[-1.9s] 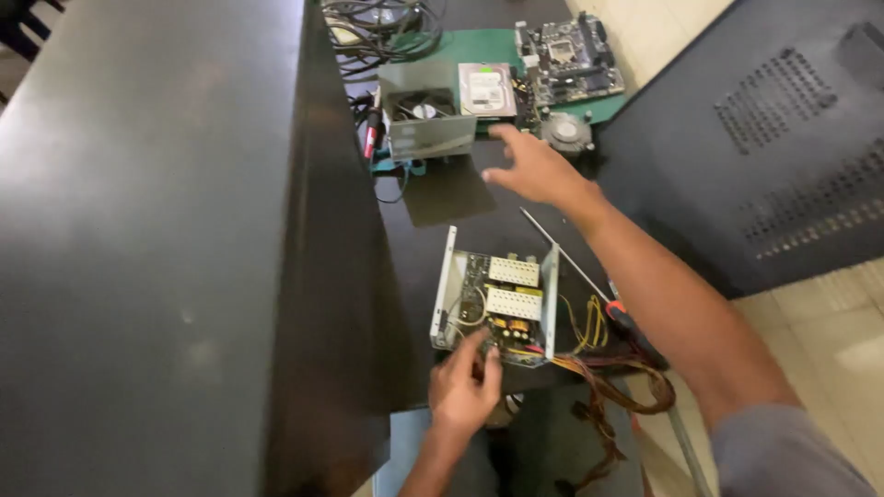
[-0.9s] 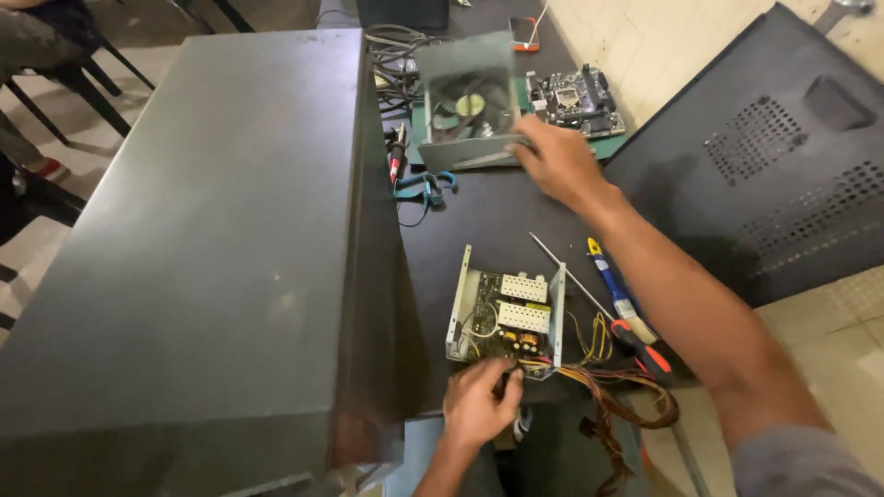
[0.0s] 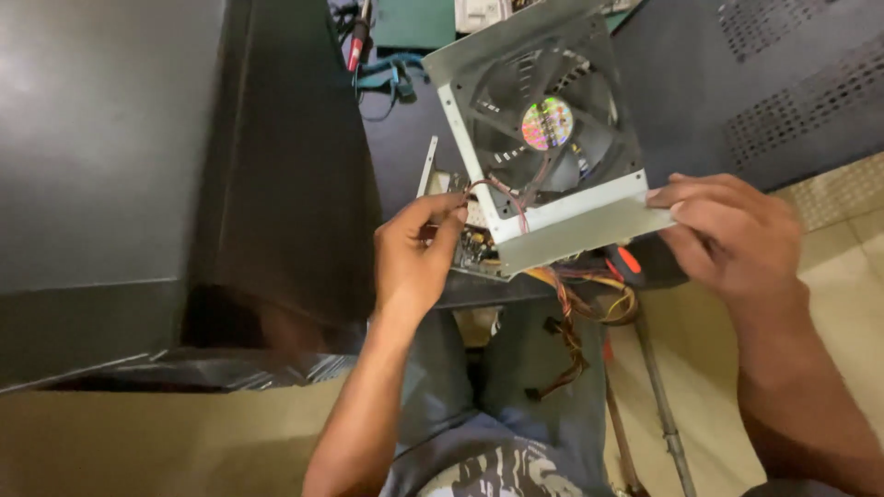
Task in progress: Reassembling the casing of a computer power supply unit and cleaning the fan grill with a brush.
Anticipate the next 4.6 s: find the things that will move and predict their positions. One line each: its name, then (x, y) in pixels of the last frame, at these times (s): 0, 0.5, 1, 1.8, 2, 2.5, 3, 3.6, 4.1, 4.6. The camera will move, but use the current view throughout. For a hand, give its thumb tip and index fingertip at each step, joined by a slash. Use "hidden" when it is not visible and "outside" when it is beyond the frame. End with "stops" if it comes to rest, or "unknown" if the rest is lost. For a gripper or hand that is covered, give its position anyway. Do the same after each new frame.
grey power supply cover with fan: (547, 138) (528, 154) (529, 161) (535, 164) (533, 165) (535, 170) (532, 170) (538, 185) (526, 205) (523, 200)
left hand: (457, 214)/(464, 202) (477, 265)/(478, 267) (465, 266)/(463, 248) (440, 258)/(452, 258) (442, 261)/(459, 261) (451, 250)/(444, 253) (446, 246)/(441, 241) (444, 268)/(457, 247) (456, 258)/(456, 246) (472, 254)/(472, 243)
right hand: (664, 212)/(679, 217) (619, 220)/(630, 227) (624, 222)/(634, 238) (631, 230)/(641, 239) (631, 234)/(639, 244) (636, 245)/(647, 253) (625, 244)/(639, 255) (642, 248)/(648, 262) (633, 256)/(641, 267) (629, 250)/(635, 262)

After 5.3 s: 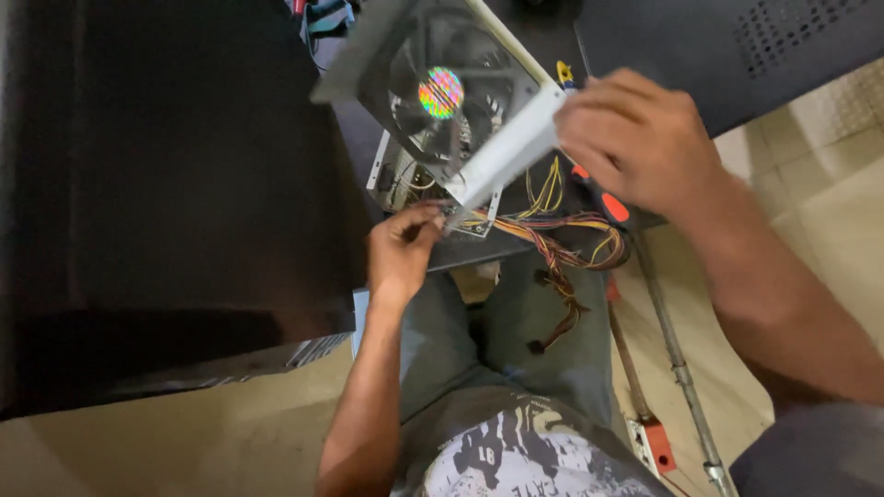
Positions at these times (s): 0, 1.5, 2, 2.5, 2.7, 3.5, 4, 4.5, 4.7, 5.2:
grey power supply cover with fan: (445, 99) (453, 101) (449, 100) (473, 90) (485, 90) (452, 89) (451, 132) (470, 130) (472, 131) (461, 149)
power supply base with circuit board and cables: (428, 188) (428, 188) (428, 188) (435, 180) (433, 176) (349, 275) stops
left hand: (440, 220)/(444, 218) (431, 216)/(445, 206) (425, 227)/(441, 208) (387, 212)/(377, 190) (393, 204)/(369, 189) (473, 177)/(486, 151) (375, 177)/(385, 152) (409, 210)/(416, 239) (413, 228)/(421, 235) (422, 239)/(434, 242)
right hand: (559, 130)/(566, 130) (563, 128)/(570, 129) (552, 131)/(565, 127) (589, 121)/(599, 123) (601, 119)/(611, 121) (498, 133)/(469, 121) (514, 37)/(499, 20) (481, 35)/(505, 71) (442, 59)/(493, 84) (424, 101)/(455, 59)

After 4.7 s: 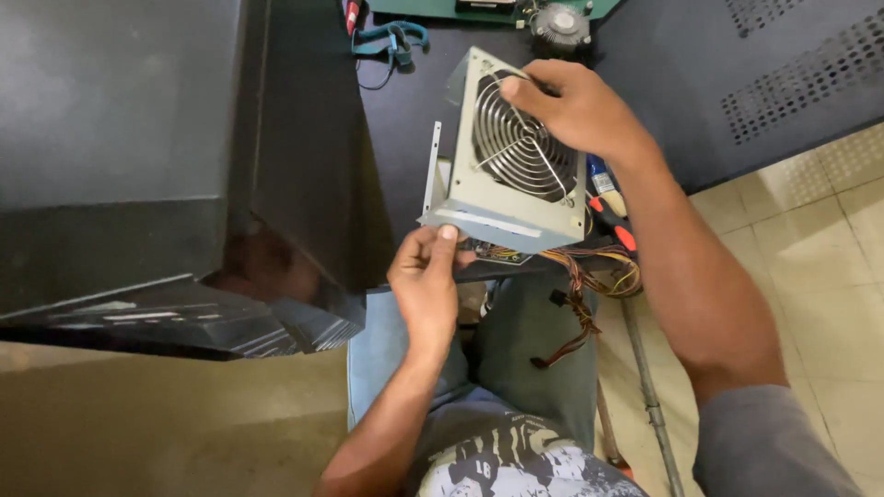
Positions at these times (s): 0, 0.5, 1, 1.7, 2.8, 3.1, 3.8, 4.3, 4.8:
grey power supply cover with fan: (517, 149) (497, 166) (493, 169) (484, 176) (482, 187) (487, 184) (489, 187) stops
power supply base with circuit board and cables: (477, 221) (477, 221) (477, 221) (477, 221) (477, 221) (477, 221) (467, 202) (461, 199) (478, 189)
left hand: (447, 230)/(452, 237) (447, 245)/(457, 249) (448, 237)/(454, 251) (446, 243)/(443, 250) (443, 254)/(399, 227) (438, 253)/(410, 224) (419, 251)/(414, 232) (420, 276)/(414, 237) (426, 270)/(425, 241)
right hand: (505, 83)/(539, 112) (477, 119)/(500, 90) (475, 119)/(499, 101) (475, 119)/(498, 116) (472, 131)/(498, 133) (498, 127)/(519, 157) (505, 129)/(512, 140) (549, 260)/(556, 240) (547, 254)/(555, 243)

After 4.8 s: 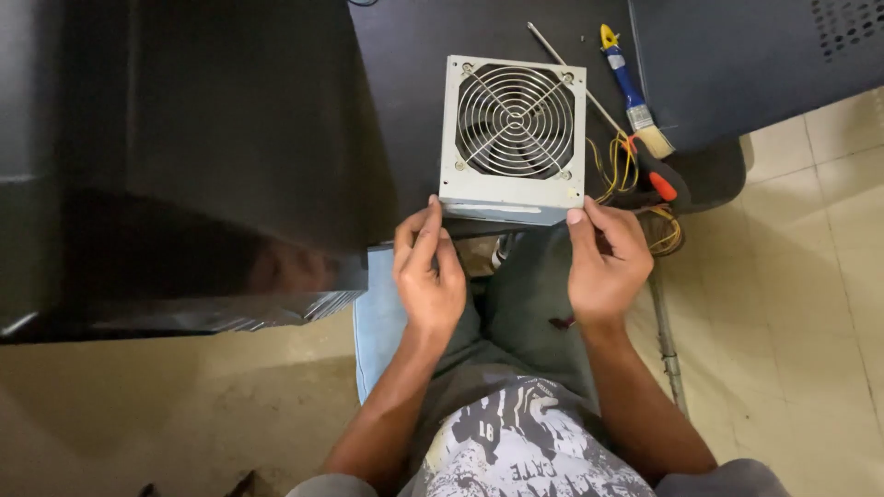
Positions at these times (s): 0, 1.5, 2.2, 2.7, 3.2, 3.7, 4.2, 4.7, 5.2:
left hand: (437, 232)/(435, 200) (457, 221)/(425, 189) (453, 215)/(434, 208) (449, 214)/(433, 214) (447, 210)/(434, 207) (448, 206)/(432, 205) (445, 208)/(439, 214) (437, 219)/(440, 213) (496, 185)/(441, 157)
right hand: (578, 211)/(589, 198) (553, 223)/(580, 207) (546, 219)/(561, 220) (551, 220)/(554, 224) (560, 210)/(555, 179) (560, 211)/(550, 185) (549, 214)/(552, 187) (542, 210)/(535, 187) (559, 199)/(561, 168)

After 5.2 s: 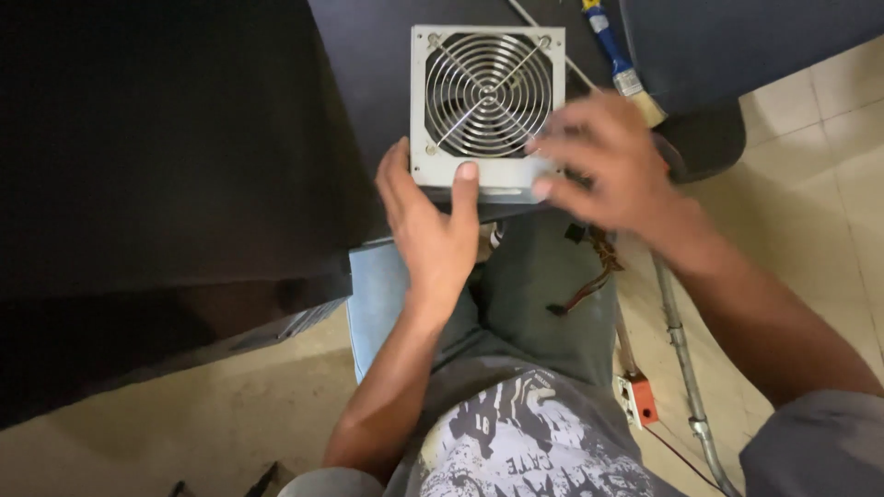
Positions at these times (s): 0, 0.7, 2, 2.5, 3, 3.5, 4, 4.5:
grey power supply cover with fan: (488, 108) (471, 101) (496, 99) (483, 99) (485, 93) (486, 94) (489, 93) (496, 98)
power supply base with circuit board and cables: (488, 133) (473, 123) (496, 111) (482, 110) (484, 106) (484, 105) (489, 105) (490, 122)
left hand: (465, 170)/(406, 144) (394, 129)/(377, 144) (495, 12)/outside (484, 202)/(475, 136) (493, 187)/(476, 142) (491, 188)/(481, 134) (513, 175)/(487, 138) (441, 81)/(440, 104)
right hand: (533, 180)/(534, 147) (560, 70)/(546, 53) (541, 146)/(559, 65) (534, 142)/(554, 90) (542, 147)/(559, 88) (541, 145)/(562, 110) (561, 97)/(561, 62) (583, 54)/(567, 49)

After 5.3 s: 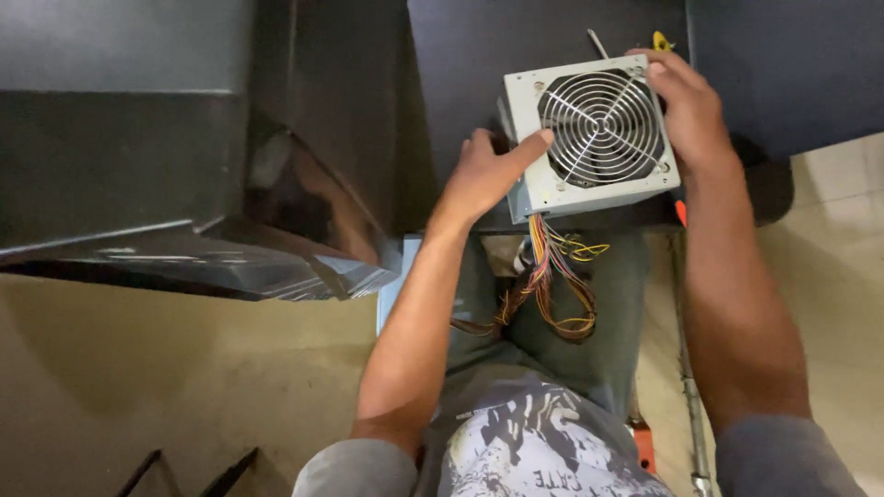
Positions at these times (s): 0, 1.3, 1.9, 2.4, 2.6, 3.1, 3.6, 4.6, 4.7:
grey power supply cover with fan: (594, 134) (559, 157) (579, 216) (586, 226) (572, 199) (560, 172) (564, 154) stops
power supply base with circuit board and cables: (580, 152) (557, 169) (576, 153) (582, 145) (569, 190) (558, 175) (563, 160) stops
blue and yellow paintbrush: (662, 44) (662, 44) (662, 44) (662, 44) (662, 44) (662, 44) (676, 60) (634, 86) (634, 86)
left hand: (546, 133)/(504, 145) (520, 136)/(492, 135) (545, 219)/(498, 121) (534, 223)/(508, 131) (525, 185)/(495, 142) (524, 144)/(489, 150) (511, 142)/(471, 140) (521, 140)/(480, 131) (514, 136)/(464, 114)
right hand: (652, 73)/(631, 57) (596, 190)/(608, 165) (613, 251)/(629, 180) (649, 247)/(653, 180) (636, 217)/(633, 175) (625, 177)/(620, 152) (667, 83)/(666, 54) (636, 50)/(635, 52) (656, 26)/(650, 37)

